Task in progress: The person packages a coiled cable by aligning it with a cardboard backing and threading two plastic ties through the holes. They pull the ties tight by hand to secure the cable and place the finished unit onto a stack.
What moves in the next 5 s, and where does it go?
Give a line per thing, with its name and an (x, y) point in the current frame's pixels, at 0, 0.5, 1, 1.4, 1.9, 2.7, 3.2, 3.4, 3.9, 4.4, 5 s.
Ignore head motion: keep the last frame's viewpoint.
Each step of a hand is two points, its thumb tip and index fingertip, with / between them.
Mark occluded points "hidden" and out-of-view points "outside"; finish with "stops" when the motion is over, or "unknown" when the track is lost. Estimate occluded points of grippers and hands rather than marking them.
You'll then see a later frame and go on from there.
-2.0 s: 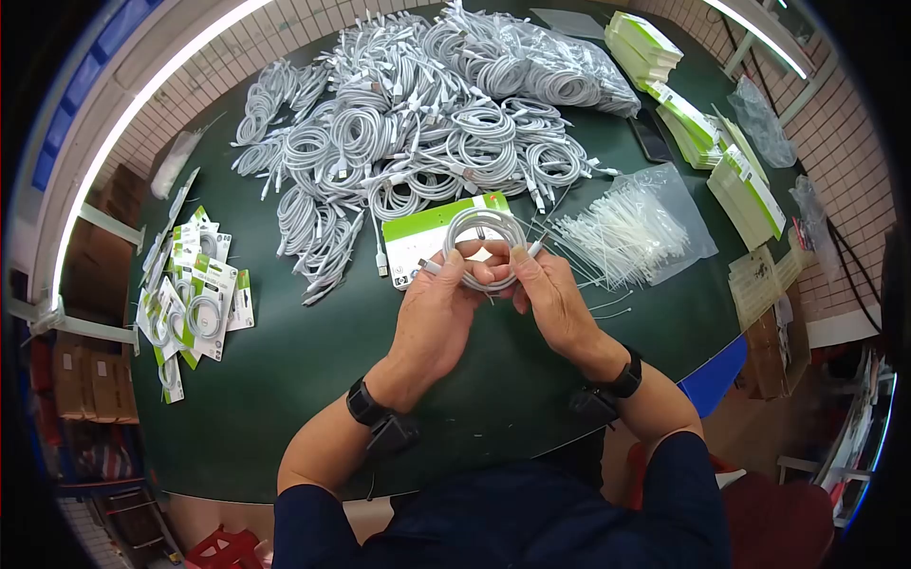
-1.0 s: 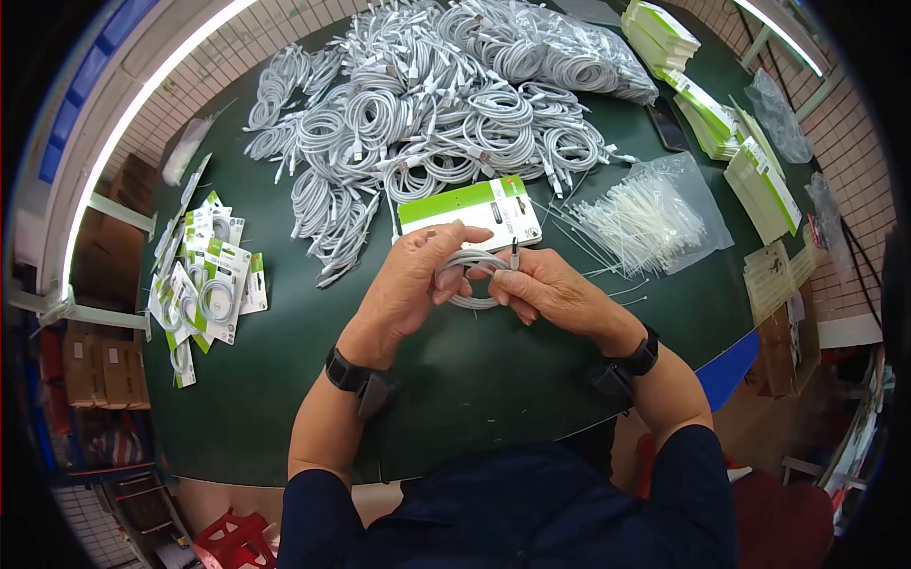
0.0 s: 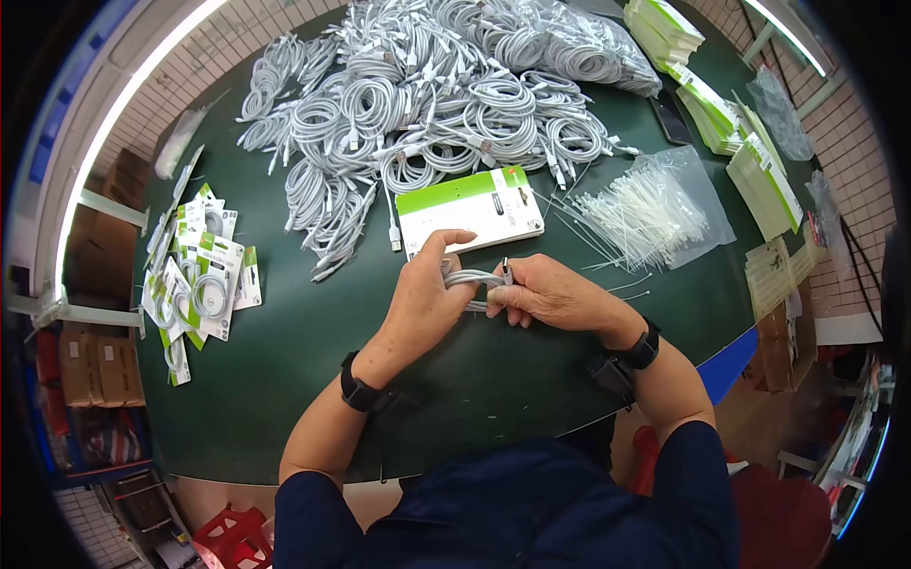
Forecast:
coiled white USB cable: (477, 287) (502, 236) (505, 232) (500, 232) (497, 236) (516, 265) (509, 275) (512, 280) (502, 282) (518, 225) (543, 190)
left hand: (466, 283)/(463, 238) (538, 302)/(543, 228) (533, 278)/(547, 259) (510, 262)/(516, 247) (515, 268)/(517, 256) (516, 299)/(521, 287) (512, 317)/(521, 304) (499, 321)/(520, 311) (490, 330)/(505, 324) (474, 273)/(480, 257) (479, 253)/(477, 175)
right hand: (491, 290)/(494, 305) (530, 245)/(519, 266) (545, 245)/(523, 202) (533, 248)/(543, 212) (529, 251)/(539, 240) (537, 287)/(526, 257) (532, 306)/(528, 280) (536, 322)/(532, 290) (532, 321)/(528, 301) (532, 271)/(531, 252) (548, 235)/(554, 219)

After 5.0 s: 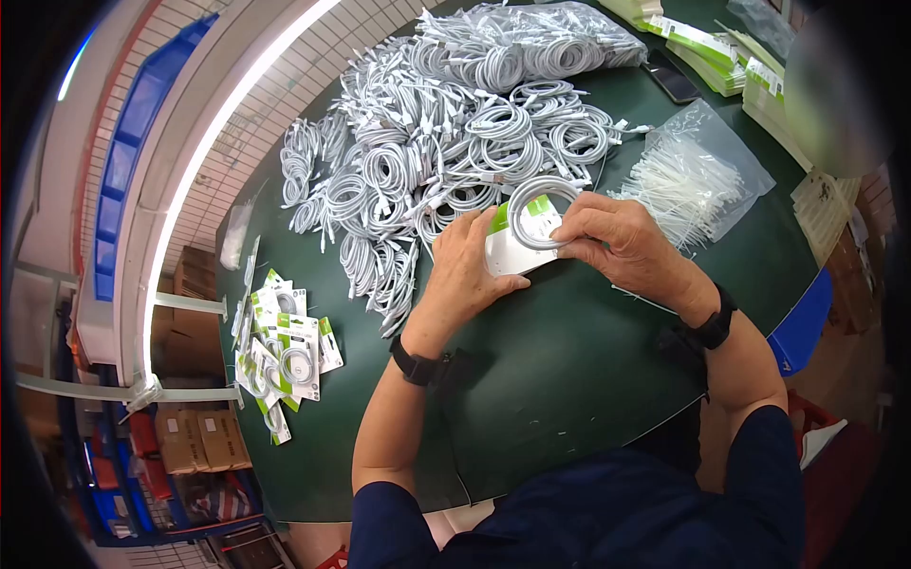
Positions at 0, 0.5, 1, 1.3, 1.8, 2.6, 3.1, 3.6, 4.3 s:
coiled white USB cable: (544, 212) (551, 197) (541, 218) (517, 255) (514, 263) (520, 276) (513, 295) stops
green and white backing card: (510, 239) (512, 244) (529, 310) (535, 306) (509, 330) (509, 290) (509, 303) stops
left hand: (519, 281)/(495, 210) (487, 245)/(487, 227) (511, 327)/(515, 312) (526, 318)/(527, 308) (476, 329)/(530, 331) (525, 316)/(535, 295) (510, 303)/(517, 288) (501, 302)/(502, 290) (507, 309)/(505, 301)
right hand: (563, 253)/(561, 237) (566, 235)/(565, 220) (567, 257)/(560, 241) (535, 293)/(529, 281) (532, 300)/(528, 288) (547, 311)/(541, 299) (537, 328)/(532, 317) (535, 334)/(523, 320) (532, 336)/(524, 321)

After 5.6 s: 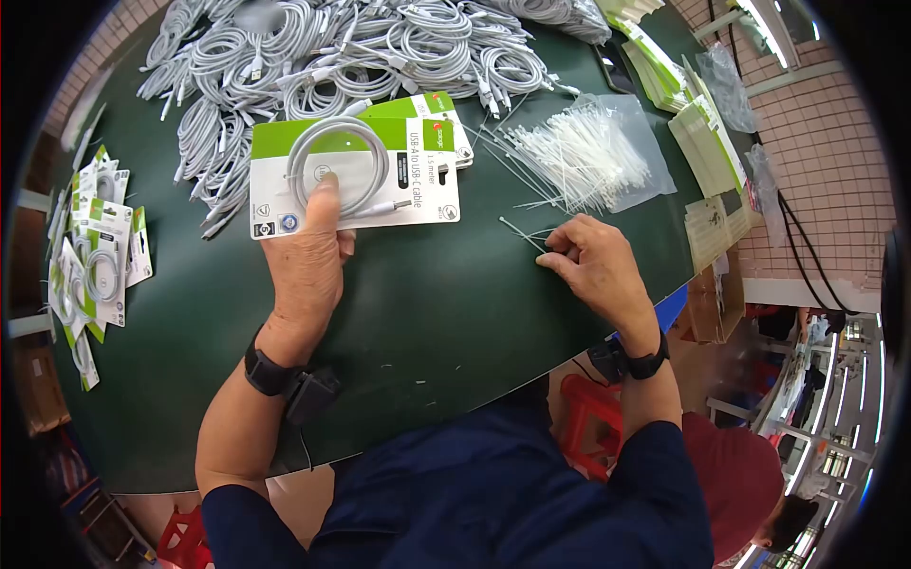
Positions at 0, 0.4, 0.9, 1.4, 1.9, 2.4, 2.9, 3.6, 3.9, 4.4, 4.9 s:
coiled white USB cable: (337, 168) (348, 177) (413, 258) (506, 346) (523, 341) (566, 329) hidden hidden hidden (500, 326) (408, 145)
green and white backing card: (356, 175) (363, 185) (407, 244) (473, 320) (476, 326) (490, 356) (496, 371) (493, 371) (495, 370) (460, 309) (411, 142)
white plastic zip tie: (530, 239) (521, 208) (501, 135) (490, 194) (446, 167) (519, 201) (517, 283) (499, 313) (494, 315) (474, 250) (358, 151)
left hand: (334, 176)/(318, 159) (340, 186)/(323, 164) (395, 279)/(394, 239) (436, 332)/(466, 295) (432, 337)/(468, 300) (448, 356)/(481, 324) (455, 368)/(493, 336) (459, 367)/(493, 334) (460, 364)/(496, 334) (451, 309)/(469, 270) (395, 149)/(390, 141)
right hand: (546, 259)/(555, 247) (533, 214)/(543, 210) (512, 153)/(509, 144) (477, 202)/(475, 193) (473, 182)/(467, 182) (494, 226)/(497, 210) (483, 301)/(495, 282) (483, 315)/(487, 306) (486, 319)/(486, 312) (509, 179)/(503, 122) (441, 235)/(444, 203)

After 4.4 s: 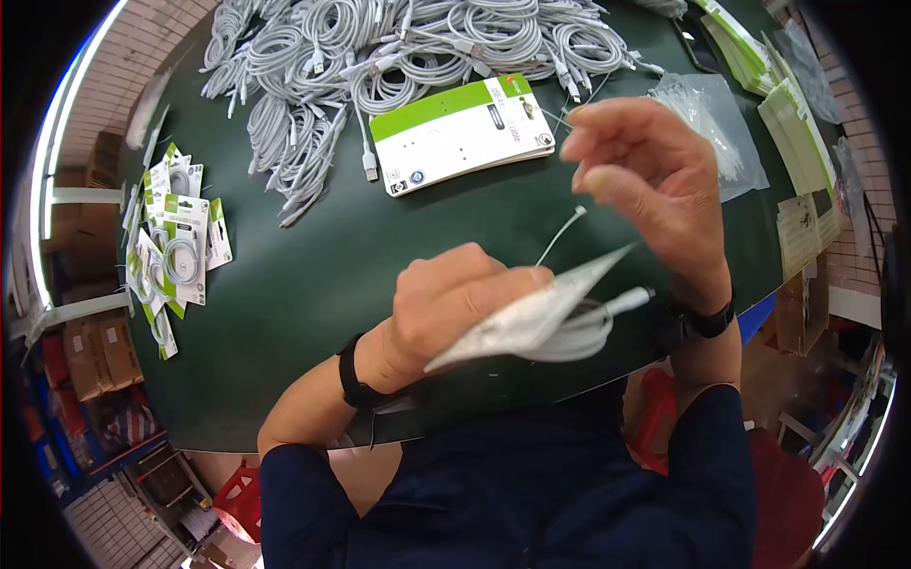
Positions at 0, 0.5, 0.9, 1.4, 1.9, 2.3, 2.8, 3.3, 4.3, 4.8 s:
coiled white USB cable: (569, 334) (476, 138) (479, 151) (474, 150) (485, 153) (476, 151) (486, 152) (478, 147) (499, 153) (491, 146)
green and white backing card: (530, 313) (480, 134) (474, 138) (471, 144) (477, 144) (475, 146) (486, 148) (476, 143) (493, 147) (481, 137)
white plastic zip tie: (548, 252) (424, 146) (427, 155) (423, 153) (433, 161) (427, 154) hidden hidden (491, 224) (486, 210)
left hand: (522, 311)/(541, 275) (462, 143)/(458, 133) (467, 153)/(466, 153) (465, 155)/(464, 150) (480, 167)/(478, 159) (468, 157)/(465, 152) (479, 167)/(479, 159) (470, 157)/(463, 141) (482, 169)/(461, 134) (474, 157)/(451, 120)
right hand: (583, 179)/(573, 113) (515, 233)/(515, 203) (509, 240)/(511, 231) (511, 207)/(518, 194) (515, 244)/(514, 235) (520, 208)/(515, 195) (501, 220)/(500, 208) (489, 227)/(499, 219) (506, 222)/(496, 208) (499, 246)/(499, 232)

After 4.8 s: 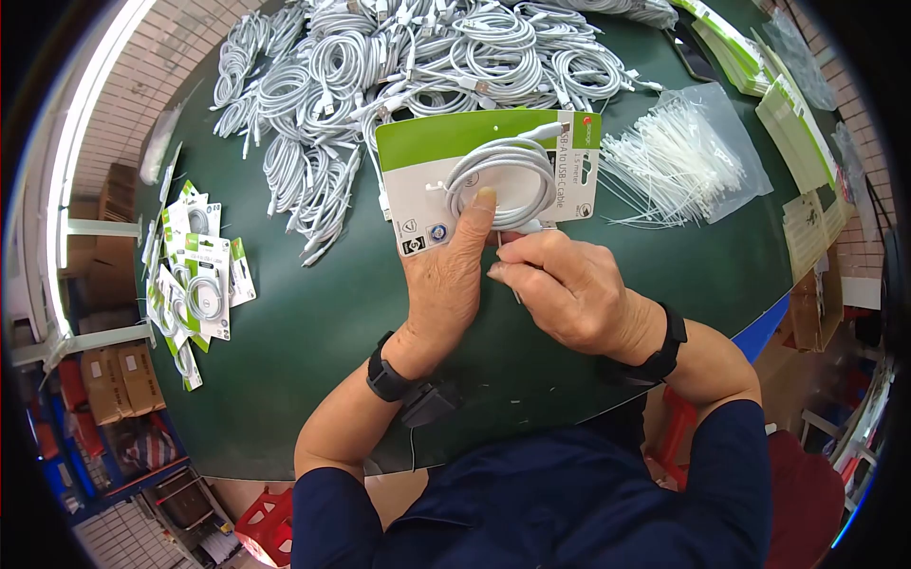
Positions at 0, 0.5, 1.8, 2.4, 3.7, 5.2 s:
coiled white USB cable: (501, 185) (496, 183) (520, 199) (520, 197) (524, 201) (546, 231)
green and white backing card: (491, 176) (491, 175) (514, 189) (512, 185) (511, 185) (541, 210)
white plastic zip tie: (500, 249) (502, 261) (518, 208) (520, 248) (518, 252) (540, 271)
left hand: (485, 198)/(461, 160) (487, 189)/(471, 155) (508, 209)/(506, 190) (507, 213)/(503, 192) (514, 230)/(513, 213) (527, 239)/(528, 214)
right hand: (514, 282)/(514, 270) (512, 301)/(513, 293) (529, 217)/(517, 204) (546, 255)/(520, 238) (539, 249)/(520, 238) (599, 224)/(562, 189)

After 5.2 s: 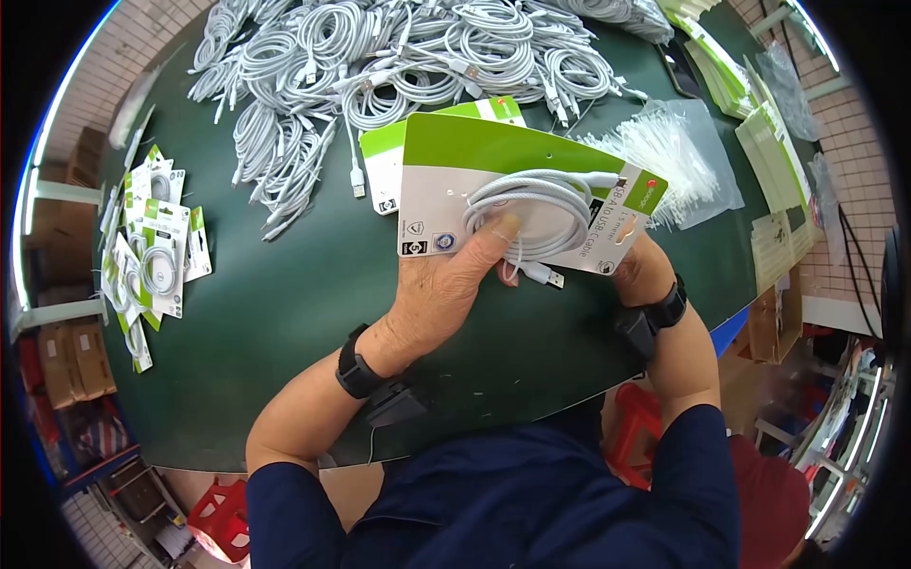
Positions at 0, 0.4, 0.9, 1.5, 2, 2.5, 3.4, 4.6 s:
coiled white USB cable: (530, 216) (542, 235) (539, 232) (536, 285) (489, 237) (498, 208) (501, 233) (527, 271)
green and white backing card: (527, 195) (541, 214) (547, 215) (541, 265) (501, 221) (502, 200) (498, 225) (536, 261)
white plastic zip tie: (515, 259) (525, 265) (527, 259) (535, 214) (491, 196) hidden hidden (509, 226)
left hand: (511, 223)/(512, 198) (527, 235)/(526, 207) (524, 237)/(523, 197) (527, 272)/(531, 252) (488, 216)/(484, 199) (430, 223)/(386, 169) (461, 233)/(473, 222) (493, 273)/(503, 260)
right hand: (580, 216)/(543, 180) (575, 235)/(540, 208) (544, 200)/(520, 171) (539, 178)/(542, 183) (575, 177)/(564, 170) (555, 201)/(548, 162) (521, 218)/(531, 201) (581, 186)/(587, 172)

